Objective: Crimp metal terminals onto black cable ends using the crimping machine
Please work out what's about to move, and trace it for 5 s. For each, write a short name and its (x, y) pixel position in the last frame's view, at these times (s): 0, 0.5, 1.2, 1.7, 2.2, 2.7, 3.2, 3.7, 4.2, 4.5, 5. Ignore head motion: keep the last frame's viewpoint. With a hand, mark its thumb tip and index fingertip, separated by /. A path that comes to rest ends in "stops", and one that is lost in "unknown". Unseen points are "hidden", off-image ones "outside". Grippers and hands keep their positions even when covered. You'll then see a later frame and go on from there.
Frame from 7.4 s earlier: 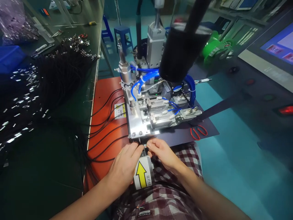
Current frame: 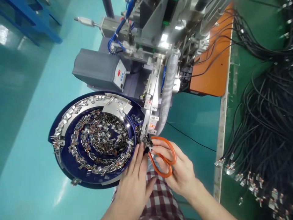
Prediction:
orange-handled scissors: (160, 155) (162, 154) (160, 155) (161, 155) (163, 145) (164, 143) (167, 153) (162, 148) (162, 140) (162, 136) (164, 125)
right hand: (160, 159)/(154, 150) (161, 158)/(154, 149) (160, 157)/(153, 150) (159, 157)/(152, 150) (162, 146)/(157, 139) (164, 144)/(159, 136) (166, 151)/(161, 145) (162, 148)/(157, 141) (162, 141)/(158, 134) (162, 136)/(157, 129) (164, 126)/(159, 118)

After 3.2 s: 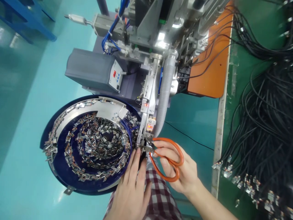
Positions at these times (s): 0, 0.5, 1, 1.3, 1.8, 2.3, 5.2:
orange-handled scissors: (164, 157) (159, 152) (160, 144) (160, 140) (161, 130) (165, 135) outside
left hand: (145, 179)/(147, 159) (145, 180)/(146, 159) (146, 182)/(146, 161) (145, 181)/(147, 161) (145, 180)/(146, 161) (143, 186)/(146, 168) unknown
right hand: (163, 159)/(157, 153) (159, 155)/(153, 149) (159, 148)/(154, 142) (158, 142)/(153, 136) (160, 132)/(155, 124) (164, 139)/(159, 132) outside

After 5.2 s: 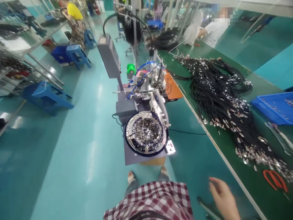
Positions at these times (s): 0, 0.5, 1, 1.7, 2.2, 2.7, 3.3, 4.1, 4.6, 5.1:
small metal terminal: hidden hidden hidden (136, 145) (145, 136) (143, 137) (144, 136) (146, 135) (144, 136) (142, 138)
right hand: (210, 182)/(210, 179) (144, 155)/(138, 151) (131, 141)/(130, 141) (138, 143)/(137, 144) (146, 136)/(145, 137) (144, 137)/(144, 138) (145, 136)/(145, 137) (147, 136)/(146, 137) (146, 135)/(145, 137) (143, 137)/(142, 139)

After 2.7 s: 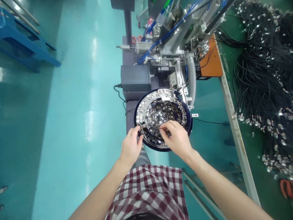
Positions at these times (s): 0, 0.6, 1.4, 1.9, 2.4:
left hand: (141, 135)/(141, 127) (140, 136)/(143, 135) (140, 139)/(142, 129) (136, 131)/(139, 119) (137, 133)/(140, 130)

